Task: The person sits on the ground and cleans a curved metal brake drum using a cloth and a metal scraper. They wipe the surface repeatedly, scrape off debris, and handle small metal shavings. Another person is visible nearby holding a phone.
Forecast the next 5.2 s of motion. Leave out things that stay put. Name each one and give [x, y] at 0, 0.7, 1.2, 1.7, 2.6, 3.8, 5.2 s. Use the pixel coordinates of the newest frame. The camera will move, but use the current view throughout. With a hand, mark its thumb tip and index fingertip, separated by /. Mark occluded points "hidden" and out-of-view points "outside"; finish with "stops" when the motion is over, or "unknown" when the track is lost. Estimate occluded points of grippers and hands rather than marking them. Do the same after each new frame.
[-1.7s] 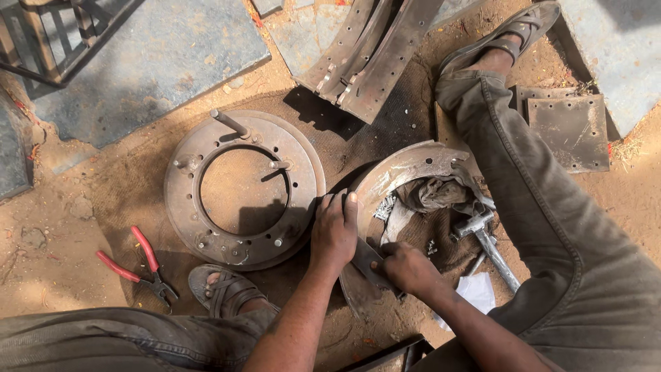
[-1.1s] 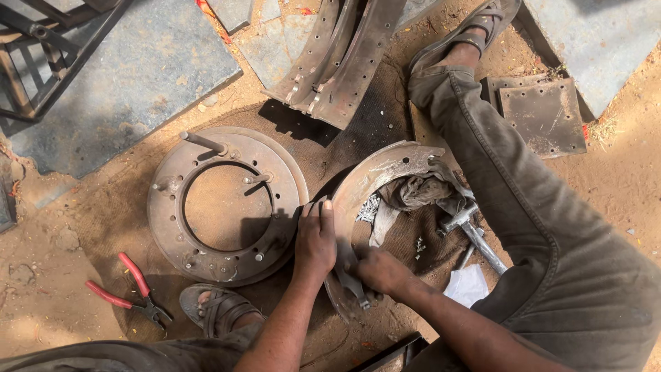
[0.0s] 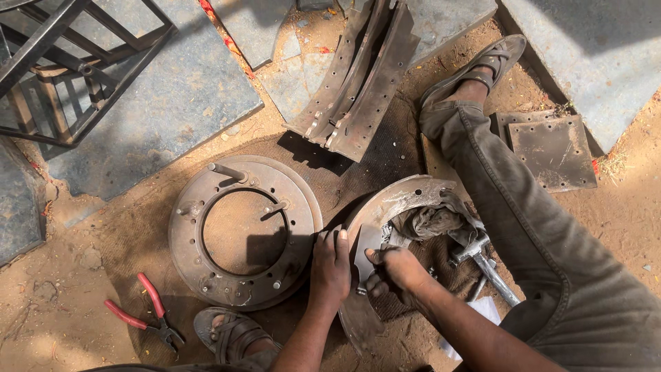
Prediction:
flat metal scraper: [366, 254] [357, 296] [388, 235] [385, 267] [390, 238] [366, 256] [422, 215]
right hand: [366, 262]/[363, 271] [364, 263]/[361, 268] [396, 240]/[400, 247] [390, 281]/[382, 284] [382, 242]/[381, 256] [382, 261]/[380, 274] [428, 213]/[430, 231]

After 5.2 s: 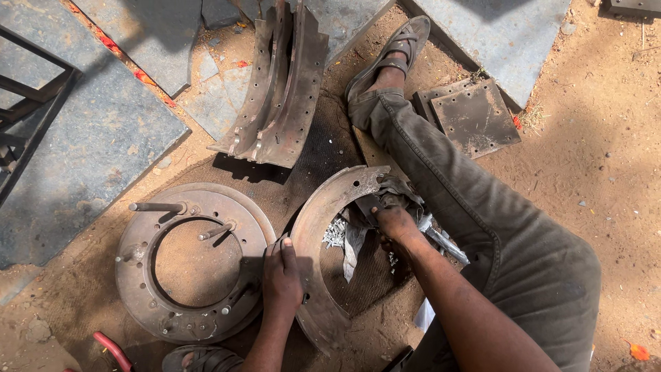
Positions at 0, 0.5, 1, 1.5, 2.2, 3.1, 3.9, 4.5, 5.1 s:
right hand: [374, 208]/[379, 224] [369, 212]/[370, 221] [372, 230]/[371, 231] [375, 215]/[369, 219] [381, 223]/[379, 227] [373, 215]/[370, 229] [361, 221]/[362, 230] [370, 215]/[381, 204] [377, 228]/[373, 232]

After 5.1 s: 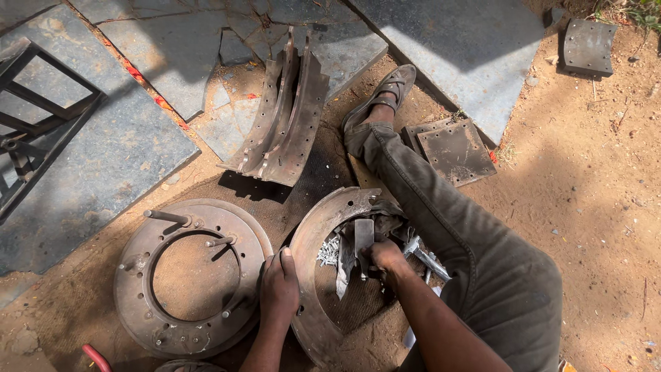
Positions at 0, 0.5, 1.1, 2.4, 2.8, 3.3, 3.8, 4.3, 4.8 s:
flat metal scraper: [364, 243] [362, 232] [373, 227] [348, 265] [327, 271] [327, 267] [328, 277] [333, 253] [329, 272]
curved metal brake shoe: [306, 242] [307, 233] [306, 226] [296, 236] [296, 235] [296, 236] [298, 237] [295, 236] [291, 233]
right hand: [368, 248]/[365, 252] [361, 230]/[366, 232] [373, 233]/[379, 236] [359, 280]/[358, 278] [322, 270]/[325, 269] [327, 264]/[332, 264] [320, 268]/[322, 265] [329, 256]/[336, 249] [336, 280]/[339, 283]

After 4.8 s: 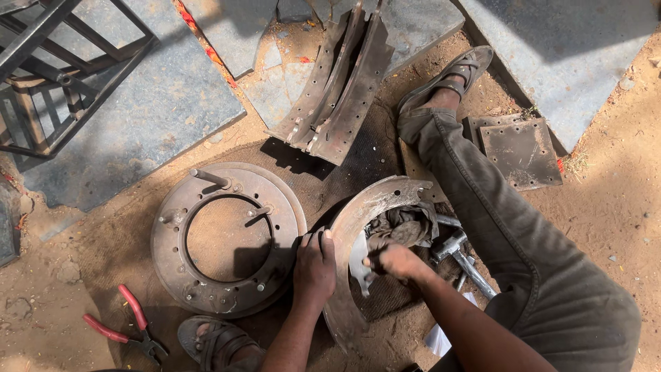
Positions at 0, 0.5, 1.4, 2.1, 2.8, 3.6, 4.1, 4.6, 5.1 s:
flat metal scraper: [359, 260] [376, 327] [383, 274] [497, 185] [419, 179] [355, 174] [334, 246] [332, 249] [328, 313]
curved metal brake shoe: [344, 227] [335, 242] outside outside [265, 313] [246, 296] [258, 300] [258, 301] [248, 301]
left hand: [327, 237]/[321, 232] [324, 234]/[324, 232] [345, 256]/[347, 239] [380, 216]/[349, 199] [320, 244]/[295, 231] [289, 233]/[266, 237] [299, 233]/[283, 225] [299, 229]/[288, 224] [296, 220]/[288, 217]
right hand: [365, 270]/[368, 273] [369, 306]/[366, 303] [394, 269]/[375, 254] [492, 197]/[487, 183] [415, 184]/[419, 181] [347, 181]/[359, 171] [330, 246]/[331, 238] [323, 262]/[330, 261] [327, 301]/[329, 292]

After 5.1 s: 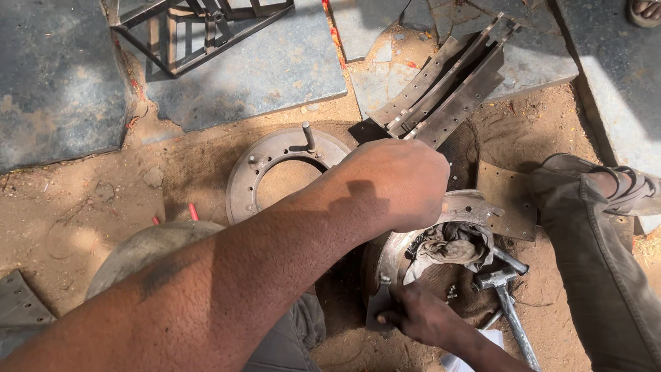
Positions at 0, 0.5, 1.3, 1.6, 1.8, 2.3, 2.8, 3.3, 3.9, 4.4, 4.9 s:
flat metal scraper: [380, 308] [418, 260] [405, 293] [410, 281] [405, 290] [395, 273] [396, 298] [397, 312] [398, 294] [422, 244] [439, 236]
curved metal brake shoe: [393, 246] [404, 236] [418, 244] [417, 240] [418, 240] [423, 236] [425, 241] [416, 239] [414, 241] [411, 246] [406, 256]
left hand: [429, 200]/[415, 196] [412, 193]/[405, 195] [412, 199]/[403, 205] [405, 194]/[399, 212] [411, 199]/[397, 213] [422, 205]/[404, 208] [421, 203]/[402, 213] [403, 197]/[397, 213] [404, 198]/[395, 217] [428, 218]/[406, 220] [414, 216]/[403, 220]
right hand: [384, 295]/[385, 289] [414, 275]/[411, 267] [405, 295]/[404, 286] [408, 294]/[405, 293] [401, 297]/[401, 292] [390, 281]/[393, 273] [395, 296]/[390, 292] [400, 310]/[395, 308] [400, 310]/[395, 307] [412, 246]/[416, 247] [420, 249]/[430, 250]

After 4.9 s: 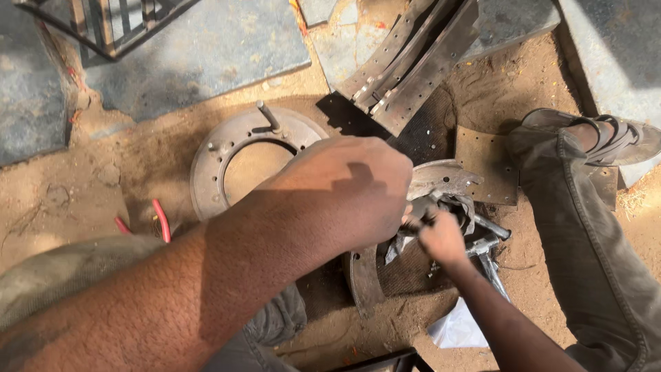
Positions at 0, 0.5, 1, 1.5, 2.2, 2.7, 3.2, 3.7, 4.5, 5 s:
flat metal scraper: [419, 208] [394, 238] [425, 198] [410, 210] [407, 225] [424, 197] [442, 167] [485, 206] [436, 225] hidden
curved metal brake shoe: [364, 253] [363, 252] [361, 259] [363, 256] [368, 257] [360, 275] [361, 267] [388, 250] [383, 218] [343, 214]
left hand: [373, 207]/[363, 211] [378, 203]/[368, 205] [381, 215]/[369, 211] [380, 212]/[369, 212] [380, 215]/[366, 213] [393, 222]/[381, 214] [400, 219]/[385, 214] [458, 220]/[432, 186] [410, 174]/[396, 182] [333, 200]/[340, 207]
right hand: [400, 224]/[412, 222] [404, 232]/[412, 213] [412, 217]/[418, 214] [418, 227]/[417, 206] [413, 229]/[409, 205] [409, 198]/[411, 196] [424, 188]/[429, 187] [497, 211]/[468, 216] [430, 257]/[440, 219] [396, 217]/[395, 202]

